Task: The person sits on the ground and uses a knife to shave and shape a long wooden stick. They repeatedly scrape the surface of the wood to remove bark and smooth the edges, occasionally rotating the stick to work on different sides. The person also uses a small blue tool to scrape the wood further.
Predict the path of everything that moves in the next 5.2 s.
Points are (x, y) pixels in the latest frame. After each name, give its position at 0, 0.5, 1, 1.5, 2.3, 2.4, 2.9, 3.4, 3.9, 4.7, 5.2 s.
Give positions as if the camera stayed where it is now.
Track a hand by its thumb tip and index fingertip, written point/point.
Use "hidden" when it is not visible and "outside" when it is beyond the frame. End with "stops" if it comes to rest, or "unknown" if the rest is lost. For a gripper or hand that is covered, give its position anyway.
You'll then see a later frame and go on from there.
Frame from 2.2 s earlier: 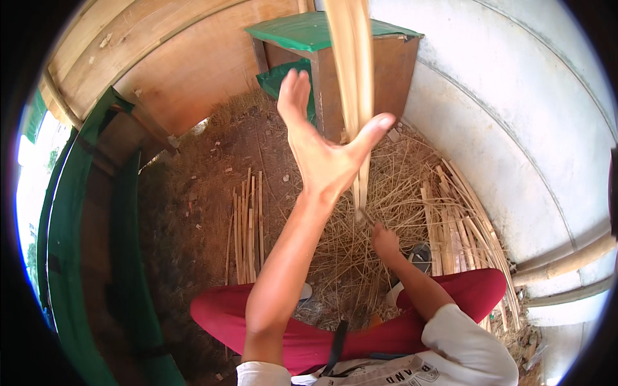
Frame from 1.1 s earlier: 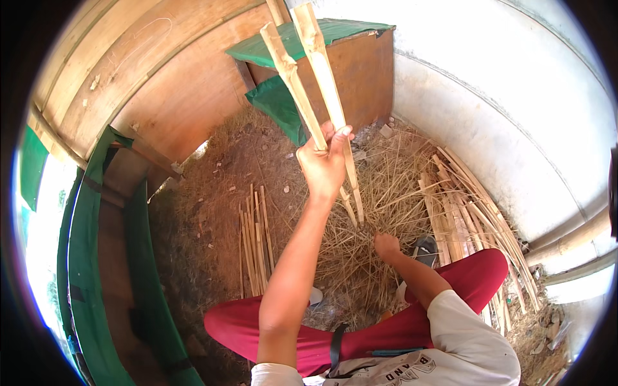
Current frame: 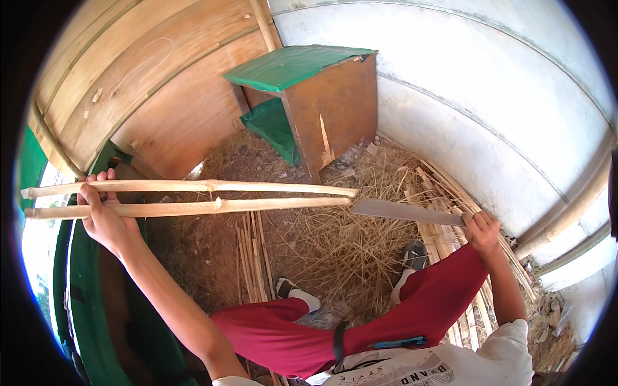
machete: (415, 213) (492, 212) (513, 265) (512, 278) (535, 253) (535, 244) (511, 189) (364, 215) (358, 214) (424, 193) (491, 246)
long split bamboo strip: (193, 185) (213, 188) (369, 197) (417, 213) (311, 188) (284, 190) (244, 195) (204, 257) (202, 287) (179, 255) (239, 210)
long split bamboo strip: (193, 207) (223, 206) (371, 207) (405, 218) (401, 180) (401, 180) (401, 180) (401, 180) (357, 222) (410, 206) (450, 196)
left hand: (85, 186)/(89, 175) (127, 195)/(129, 190) (318, 188)/(321, 190) (374, 193)/(378, 194) (248, 147)/(272, 151) (204, 138)/(226, 140) (134, 133)/(151, 131) (74, 208)/(78, 213) (69, 246)/(75, 254) (89, 226)/(101, 228) (198, 173)/(214, 180)
right hand: (466, 219)/(466, 214) (502, 242)/(495, 253) (511, 286)/(502, 292) (508, 299)/(499, 304) (525, 280)/(518, 282) (525, 271)/(518, 274) (494, 220)/(492, 224) (358, 234)/(363, 235) (348, 244)/(351, 245) (429, 244)/(433, 232) (499, 278)/(502, 282)

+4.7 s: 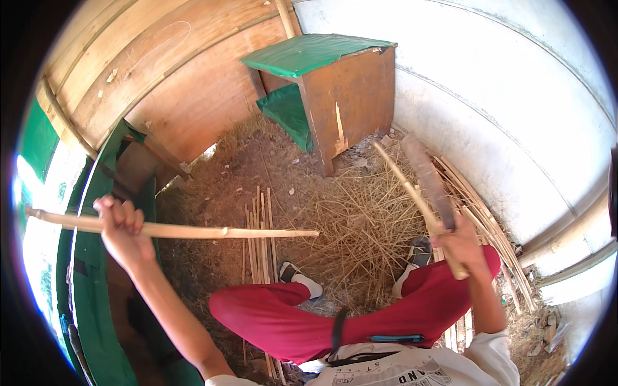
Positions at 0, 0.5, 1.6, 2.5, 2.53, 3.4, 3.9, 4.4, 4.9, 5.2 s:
machete: (433, 187) (495, 249) (468, 152) (351, 193) (352, 192) (341, 185) (339, 175) (349, 198) (349, 212) (356, 227)
long split bamboo strip: (183, 232) (247, 191) (322, 135) (331, 139) (330, 140) (314, 145) (318, 142) (317, 148) (306, 155) (305, 161)
long split bamboo strip: (417, 198) (457, 194) stops
left hand: (96, 201)/(108, 202) (208, 152)/(223, 160) (328, 114)/(328, 125) (334, 110)/(332, 141) (331, 111)/(329, 142) (311, 118)/(321, 142) (314, 118)/(324, 141) (313, 121)/(324, 144) (291, 120)/(292, 147) (289, 124)/(287, 152)
right hand: (434, 240)/(439, 227) (500, 283)/(503, 287) (469, 209)/(462, 211) (367, 215)/(370, 221) (366, 215)/(369, 221) (356, 213)/(358, 221) (356, 216)/(360, 224) (362, 226)/(366, 236) (360, 235)/(364, 241) (362, 243)/(367, 250)

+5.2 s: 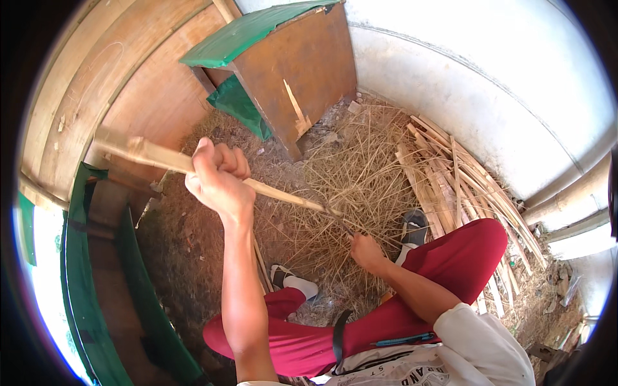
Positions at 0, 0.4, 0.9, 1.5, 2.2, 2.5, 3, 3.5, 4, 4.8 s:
machete: (337, 218) (344, 225) (357, 224) (365, 226) (352, 221) (340, 214) (315, 202) (350, 222) (366, 232) (338, 192)
long split bamboo strip: (237, 179) (227, 193) (228, 187) (224, 187) (220, 191) (222, 174) (208, 181) (206, 194) (213, 198) (212, 186)
left hand: (202, 138)/(211, 175) (186, 162)/(196, 194) (190, 152)/(199, 187) (195, 150)/(204, 185) (189, 152)/(201, 185) (200, 135)/(215, 167) (182, 151)/(203, 176) (178, 164)/(196, 189) (179, 169)/(199, 193) (180, 155)/(199, 182)
right hand: (347, 235)/(355, 240) (349, 239)/(356, 243) (363, 241)/(367, 243) (376, 241)/(382, 245) (368, 239)/(375, 247) (357, 230)/(366, 241) (336, 224)/(345, 230) (365, 240)/(372, 248) (377, 251)/(385, 259) (361, 236)/(366, 244)

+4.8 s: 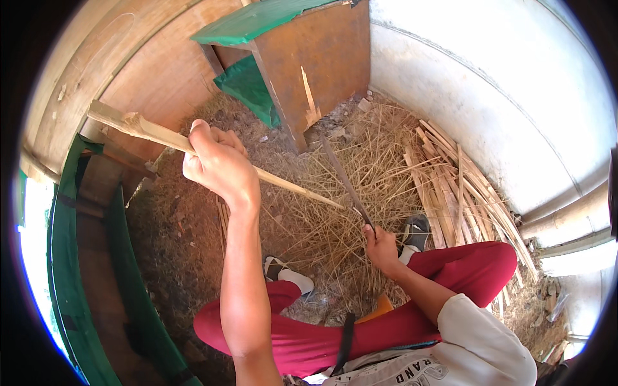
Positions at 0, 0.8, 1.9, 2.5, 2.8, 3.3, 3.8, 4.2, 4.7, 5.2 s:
machete: (348, 186) (363, 210) (350, 163) (323, 168) (310, 170) (320, 184) (329, 181) (326, 182) (339, 206) (305, 211)
long split bamboo strip: (232, 161) (231, 173) (285, 97) (279, 134) (266, 162) (276, 178) (274, 179) (272, 177) (266, 179) (248, 189)
left hand: (198, 121)/(217, 155) (194, 133)/(208, 163) (271, 55)/(294, 64) (277, 91)/(283, 138) (257, 125)/(263, 162) (281, 160)/(273, 185) (285, 150)/(278, 184) (270, 136)/(281, 175) (267, 149)/(261, 178) (213, 159)/(216, 187)
right hand: (367, 234)/(370, 242) (372, 238)/(375, 251) (379, 213)/(362, 229) (350, 214)/(355, 229) (340, 219)/(349, 237) (344, 225)/(352, 241) (349, 227)/(355, 244) (350, 228)/(355, 243) (350, 231)/(356, 246) (337, 248)/(338, 247)

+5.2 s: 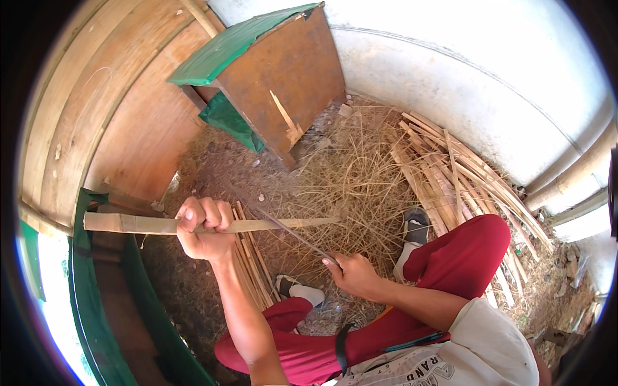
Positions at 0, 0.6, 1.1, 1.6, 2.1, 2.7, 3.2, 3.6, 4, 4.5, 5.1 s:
machete: (290, 232) (346, 231) (355, 229) (361, 239) (364, 243) (363, 239) (348, 224) (331, 180) (234, 95) (147, 91) (155, 100)
long split bamboo strip: (222, 227) (213, 239) (211, 238) (217, 231) (218, 235) (221, 241) (212, 218) (222, 207) (254, 175) (267, 159) (266, 162)
left hand: (187, 209)/(197, 229) (158, 229)/(172, 242) (166, 227)/(183, 241) (177, 215)/(189, 234) (168, 222)/(185, 240) (169, 232)/(182, 246) (204, 198)/(215, 218) (229, 187)/(232, 209) (263, 155)/(275, 183) (279, 141)/(289, 161) (288, 136)/(292, 144)
right hand: (325, 261)/(328, 259) (358, 238)/(370, 247) (369, 251)/(378, 260) (372, 256)/(379, 262) (372, 259)/(380, 266) (373, 255)/(382, 265) (358, 239)/(363, 255) (367, 215)/(364, 237) (337, 190)/(336, 242) (246, 176)/(273, 227) (252, 184)/(302, 230)

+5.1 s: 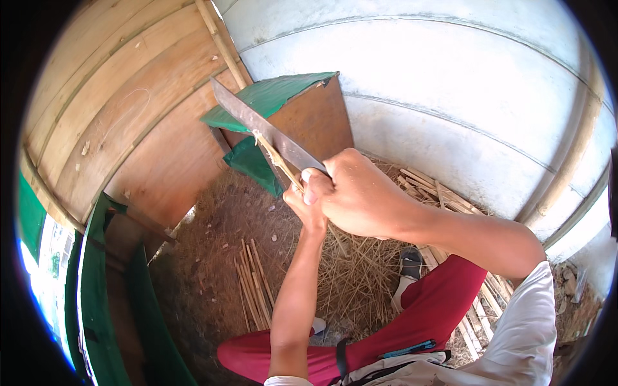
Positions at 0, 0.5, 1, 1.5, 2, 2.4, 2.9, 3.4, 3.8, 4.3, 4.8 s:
machete: (270, 133) (282, 128) (267, 126) (260, 117) (266, 126) (266, 122) (279, 148) (271, 118) (274, 126) (271, 114) (270, 135)
long split bamboo strip: (300, 189) (304, 198) (298, 191) (300, 190) (301, 190) (304, 188) (308, 187) (305, 185) (311, 182) (300, 183) (297, 182)
left hand: (317, 173)/(318, 180) (315, 184)/(318, 197) (313, 182)/(320, 187) (318, 182)/(319, 182) (316, 180)/(321, 181) (322, 179)/(319, 179) (317, 175)/(320, 177) (313, 179)/(316, 181) (316, 179)/(322, 186) (309, 175)/(319, 188) (309, 177)/(318, 181)
right hand: (312, 179)/(330, 206) (321, 166)/(323, 190) (301, 163)/(309, 190) (299, 167)/(315, 192) (303, 171)/(319, 195) (299, 164)/(308, 185) (312, 178)/(326, 196) (307, 163)/(317, 188) (306, 156)/(317, 177) (304, 152)/(310, 176) (297, 170)/(309, 187)

